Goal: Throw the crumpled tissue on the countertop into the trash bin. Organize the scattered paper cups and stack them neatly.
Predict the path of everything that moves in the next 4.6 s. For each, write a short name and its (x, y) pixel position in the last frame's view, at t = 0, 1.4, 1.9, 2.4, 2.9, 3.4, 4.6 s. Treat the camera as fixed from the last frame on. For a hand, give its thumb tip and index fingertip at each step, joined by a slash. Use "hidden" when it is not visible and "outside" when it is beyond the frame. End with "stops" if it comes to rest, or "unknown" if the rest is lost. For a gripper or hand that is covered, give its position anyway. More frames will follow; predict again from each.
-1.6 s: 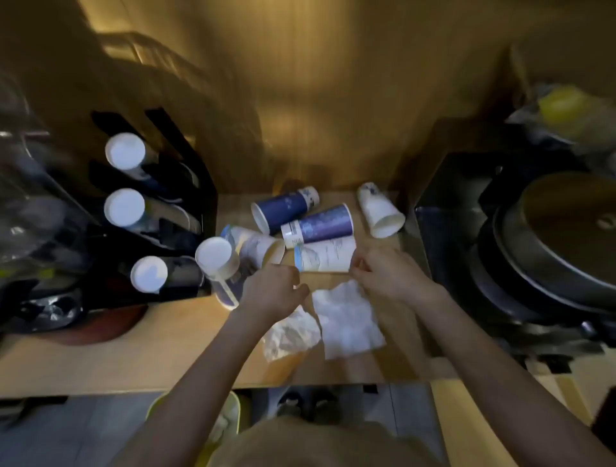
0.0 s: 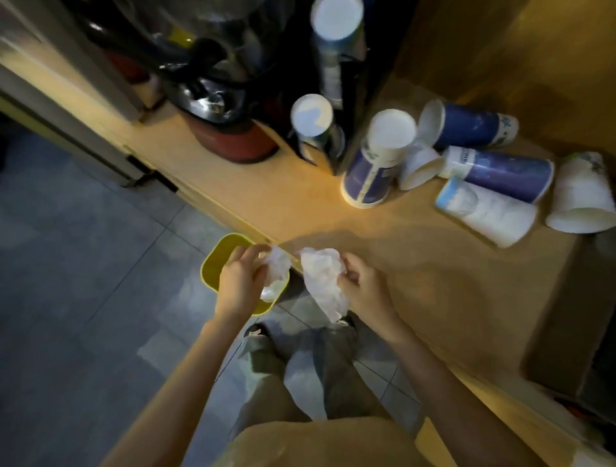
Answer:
crumpled white tissue: (275, 264) (252, 287) hidden hidden hidden hidden hidden
flatter white tissue: (324, 279) (263, 289) (253, 272) (253, 272) (253, 272) hidden hidden
white paper cup with light blue base: (419, 164) (419, 164) (419, 164) (419, 164) (419, 164) (419, 164) (500, 192)
white paper cup with light blue base: (487, 212) (487, 212) (487, 212) (487, 212) (487, 212) (487, 212) outside
left hand: (261, 266)/(265, 252) (248, 291)/(251, 290) (230, 273)/(230, 276) (222, 217)/(222, 225) (398, 213)/(396, 223) (422, 189)/(455, 146) (509, 220)/(510, 148)
right hand: (342, 276)/(329, 263) (273, 284)/(274, 282) (253, 265)/(256, 269) (251, 226)/(250, 225) (447, 231)/(448, 229) (508, 211)/(498, 230) outside

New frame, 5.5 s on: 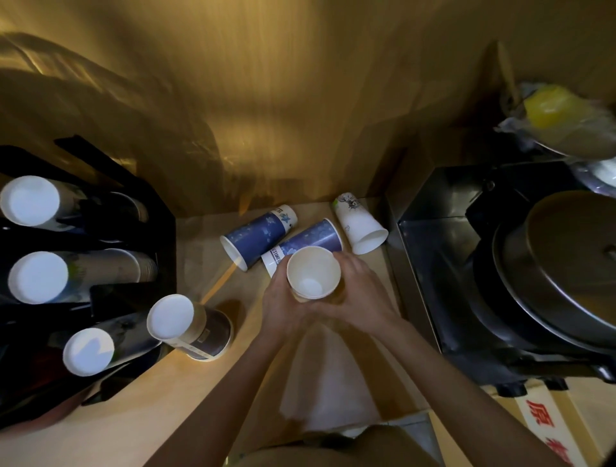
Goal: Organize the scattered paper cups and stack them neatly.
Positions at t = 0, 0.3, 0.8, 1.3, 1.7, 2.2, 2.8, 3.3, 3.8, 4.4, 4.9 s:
white paper cup with light blue base: (310, 295) (312, 286) (316, 279) (315, 281) (317, 280) (315, 286) (375, 300) (374, 307) (381, 299) stops
white printed paper cup: (360, 223) (360, 223) (353, 217) (364, 215) (349, 221) (317, 266) (381, 279) (381, 293) (391, 288) stops
dark blue paper cup: (258, 237) (258, 237) (258, 237) (258, 237) (258, 237) (258, 237) (258, 237) (258, 237) (258, 237) (264, 226) (266, 231)
left hand: (339, 292)/(306, 252) (333, 291)/(311, 249) (335, 280)/(312, 240) (333, 286)/(306, 244) (334, 284)/(311, 246) (336, 302)/(316, 257) (394, 321)/(378, 270) (379, 329)/(359, 276) (274, 249)/(266, 243) (258, 252)/(235, 221) (269, 259)/(238, 226)
right hand: (307, 305)/(328, 252) (346, 247)/(346, 252) (344, 242)/(376, 220) (355, 211)/(397, 197) (343, 231)/(366, 179) (300, 281)/(319, 236) (365, 299)/(391, 256) (378, 257)/(386, 249) (310, 239)/(307, 254) (302, 229)/(310, 249) (293, 227)/(313, 230)

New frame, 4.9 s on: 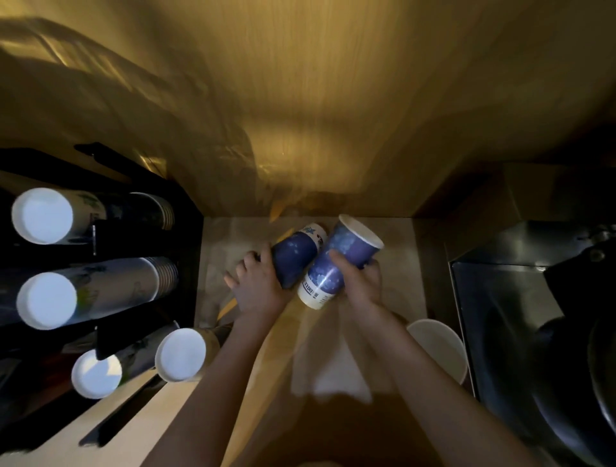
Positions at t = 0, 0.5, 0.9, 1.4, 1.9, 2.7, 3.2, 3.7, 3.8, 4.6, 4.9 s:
dark blue paper cup: (295, 252) (269, 287) (286, 321) (335, 337) (337, 335) (326, 350) (317, 361) stops
blue-purple paper cup: (339, 261) (327, 312) (324, 335) (337, 355) (339, 360) (315, 366) stops
blue paper cup with white stripe: (189, 353) (189, 353) (189, 353) (189, 353) (189, 353) (189, 353) (195, 369) (235, 305) (244, 291) (296, 356) (309, 358)
nested white printed paper cups: hidden hidden hidden hidden hidden hidden hidden (170, 345) (156, 320) (218, 351) (231, 357)
left hand: (295, 285)/(267, 242) (293, 294)/(254, 234) (322, 357)/(291, 232) (357, 373)/(340, 297) (360, 370)/(343, 307) (198, 421)/(205, 416) (209, 390)/(191, 360) (179, 337)/(177, 314) (159, 319)/(155, 293) (250, 401)/(220, 297) (263, 394)/(227, 304)
right hand: (327, 255)/(349, 256) (304, 346)/(344, 297) (308, 367)/(338, 321) (339, 338)/(325, 340) (329, 346)/(325, 337) (275, 353)/(258, 326) (201, 372)/(154, 342) (251, 335)/(240, 273) (272, 318)/(284, 247) (291, 395)/(290, 283) (264, 401)/(263, 292)

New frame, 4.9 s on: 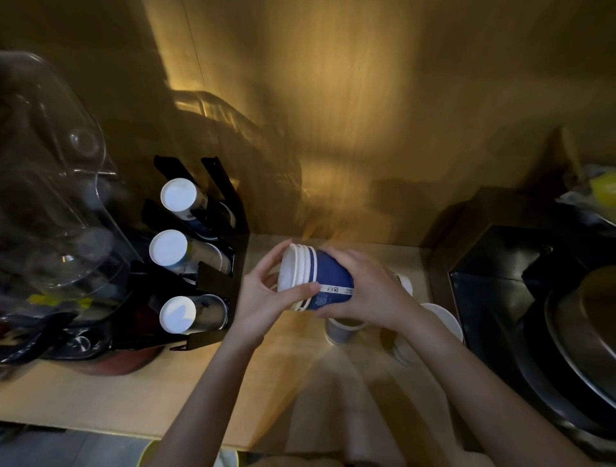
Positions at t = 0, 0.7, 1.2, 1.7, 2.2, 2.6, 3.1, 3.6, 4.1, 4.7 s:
blue paper cup with white stripe: (345, 281) (407, 220) (361, 279) (352, 305) (352, 305) (352, 305) (352, 305) (352, 305) hidden hidden
blue paper cup with white stripe: hidden (294, 247) (306, 255) (317, 262) (355, 286) (353, 280) (393, 254) (389, 234) (354, 293) (354, 300)
nested white printed paper cups: (295, 276) (264, 297) (274, 300) (273, 292) (309, 283) (311, 279) (309, 270) (302, 260) (303, 267) (345, 264)
left hand: (318, 289)/(296, 240) (255, 260)/(279, 267) (268, 266)/(279, 276) (283, 269)/(281, 274) (332, 283)/(308, 249) (337, 279)/(309, 243) (284, 253)/(300, 251) (264, 260)/(285, 260) (268, 264)/(282, 259) (330, 258)/(305, 239)
right hand: (311, 313)/(314, 244) (383, 226)/(429, 180) (341, 300)/(382, 255) (348, 309)/(374, 280) (325, 312)/(331, 255) (329, 306)/(335, 251) (356, 280)/(363, 229) (371, 247)/(424, 193) (343, 320)/(368, 268) (373, 292)/(381, 267)

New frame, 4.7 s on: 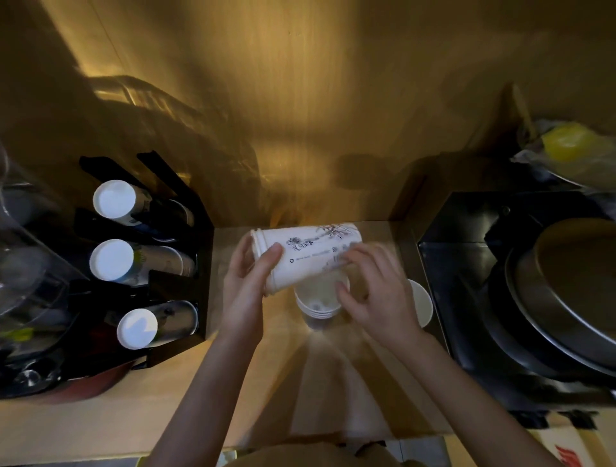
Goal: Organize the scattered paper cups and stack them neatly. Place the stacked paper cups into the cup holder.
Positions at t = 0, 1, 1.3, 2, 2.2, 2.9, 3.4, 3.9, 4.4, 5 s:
white paper cup with light blue base: (419, 310) (419, 310) (419, 310) (423, 324) (420, 324) (430, 295) (368, 168) (130, 214) (40, 349) (111, 332)
nested white printed paper cups: (306, 253) (431, 245) (446, 265) (421, 306) (421, 305) (430, 278) (348, 198) (116, 305) hidden hidden
left hand: (287, 250)/(263, 231) (464, 251)/(434, 186) (474, 292)/(464, 222) (439, 333)/(419, 284) (437, 331)/(418, 284) (429, 312)/(443, 245) (378, 222)/(335, 145) (149, 289)/(81, 252) (58, 393)/(59, 330) (110, 343)/(77, 312)
right hand: (338, 278)/(343, 251) (403, 288)/(438, 235) (402, 303)/(439, 256) (398, 343)/(417, 308) (395, 340)/(414, 307) (418, 309)/(405, 315) (380, 177)/(325, 187) (117, 296)/(137, 235) (68, 385)/(73, 300) (143, 331)/(137, 306)

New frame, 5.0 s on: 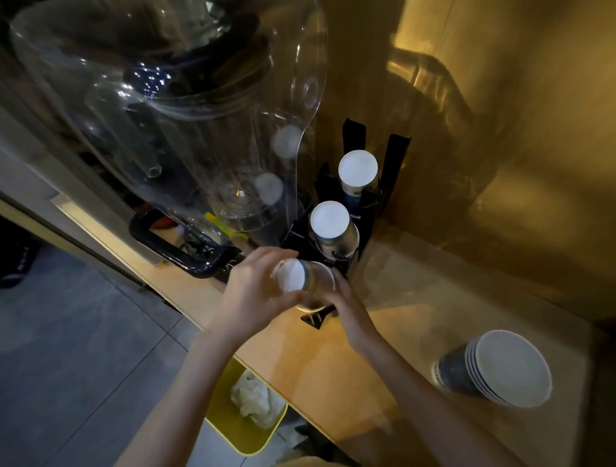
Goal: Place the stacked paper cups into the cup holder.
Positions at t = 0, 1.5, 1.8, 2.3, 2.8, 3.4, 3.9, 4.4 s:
blue-purple paper cup: (460, 371) (460, 371) (460, 371) (507, 383) (504, 283) (413, 121) (364, 120) (366, 160)
blue paper cup with white stripe: (512, 368) (512, 368) (512, 368) (536, 373) (465, 325) hidden hidden hidden
left hand: (309, 294)/(297, 253) (424, 309)/(416, 306) (481, 397)/(509, 320) (534, 417)/(557, 326) (504, 361)/(462, 273) (423, 187)/(382, 97) (401, 123)/(374, 41) (382, 170)/(368, 119)
right hand: (317, 291)/(319, 266) (501, 322)/(485, 310) (544, 426)/(549, 400) (507, 394)/(482, 396) (499, 300)/(463, 284) (379, 196)/(437, 128) (338, 172)/(381, 116) (348, 189)/(373, 166)

